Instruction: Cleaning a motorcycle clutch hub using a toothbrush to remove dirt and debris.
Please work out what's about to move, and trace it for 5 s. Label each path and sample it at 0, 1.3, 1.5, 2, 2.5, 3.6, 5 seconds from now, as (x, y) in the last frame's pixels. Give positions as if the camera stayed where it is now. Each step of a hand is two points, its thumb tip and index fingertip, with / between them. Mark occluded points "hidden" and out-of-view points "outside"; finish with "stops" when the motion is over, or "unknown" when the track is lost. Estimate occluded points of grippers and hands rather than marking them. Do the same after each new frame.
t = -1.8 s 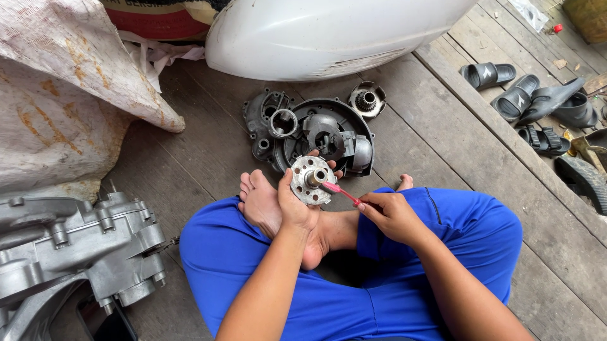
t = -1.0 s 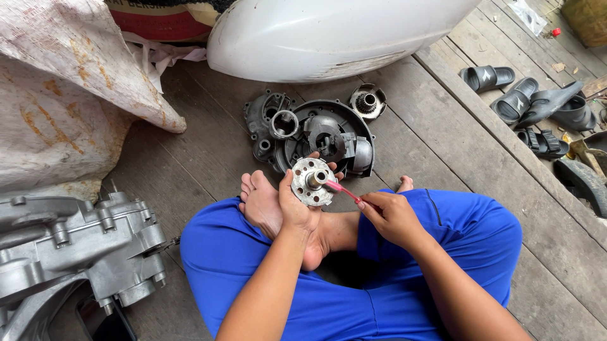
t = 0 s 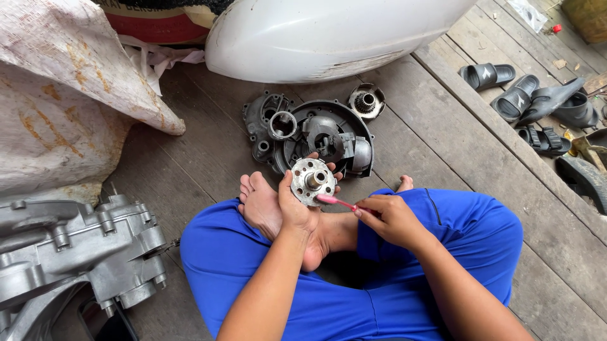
pink toothbrush: (342, 204) (351, 188) (350, 193) (349, 193) (350, 193) (345, 198) (343, 197)

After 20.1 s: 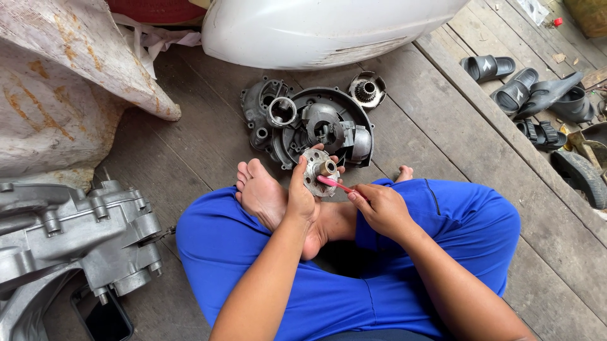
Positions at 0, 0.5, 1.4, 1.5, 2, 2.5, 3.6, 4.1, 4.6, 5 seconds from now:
round silver clutch hub: (321, 172) (321, 172) (319, 173) (317, 172) (316, 173) (321, 176) (325, 180) (324, 179) (329, 183) (330, 183)
pink toothbrush: (341, 187) (342, 187) (341, 186) (341, 186) (348, 179) (349, 173) stops
left hand: (299, 156)/(319, 146) (300, 156)/(319, 147) (298, 155)/(318, 146) (293, 154)/(316, 146) (288, 156)/(314, 145) (298, 160)/(323, 147) (308, 166)/(329, 151) (306, 166)/(326, 150) (311, 170)/(330, 153) (315, 169)/(336, 153)
right hand: (353, 194)/(351, 197) (352, 194)/(350, 196) (352, 194)/(351, 196) (351, 194)/(352, 197) (354, 188)/(354, 193) (357, 183)/(363, 198) stops

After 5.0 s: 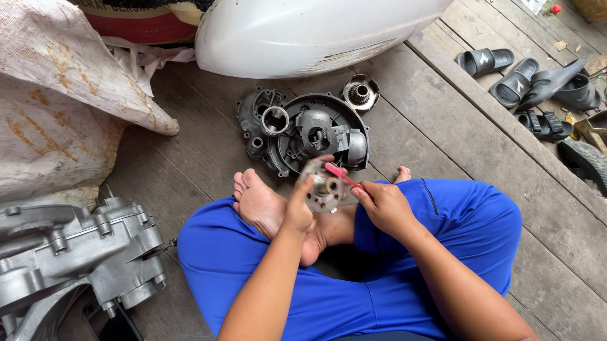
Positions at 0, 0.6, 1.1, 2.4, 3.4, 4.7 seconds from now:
round silver clutch hub: (323, 187) (326, 190) (312, 180) (317, 182) (318, 183) (322, 184)
left hand: (307, 174)/(329, 157) (309, 172)/(330, 159) (296, 166)/(317, 151) (304, 169)/(321, 155) (303, 170)/(320, 155) (310, 174)/(325, 156)

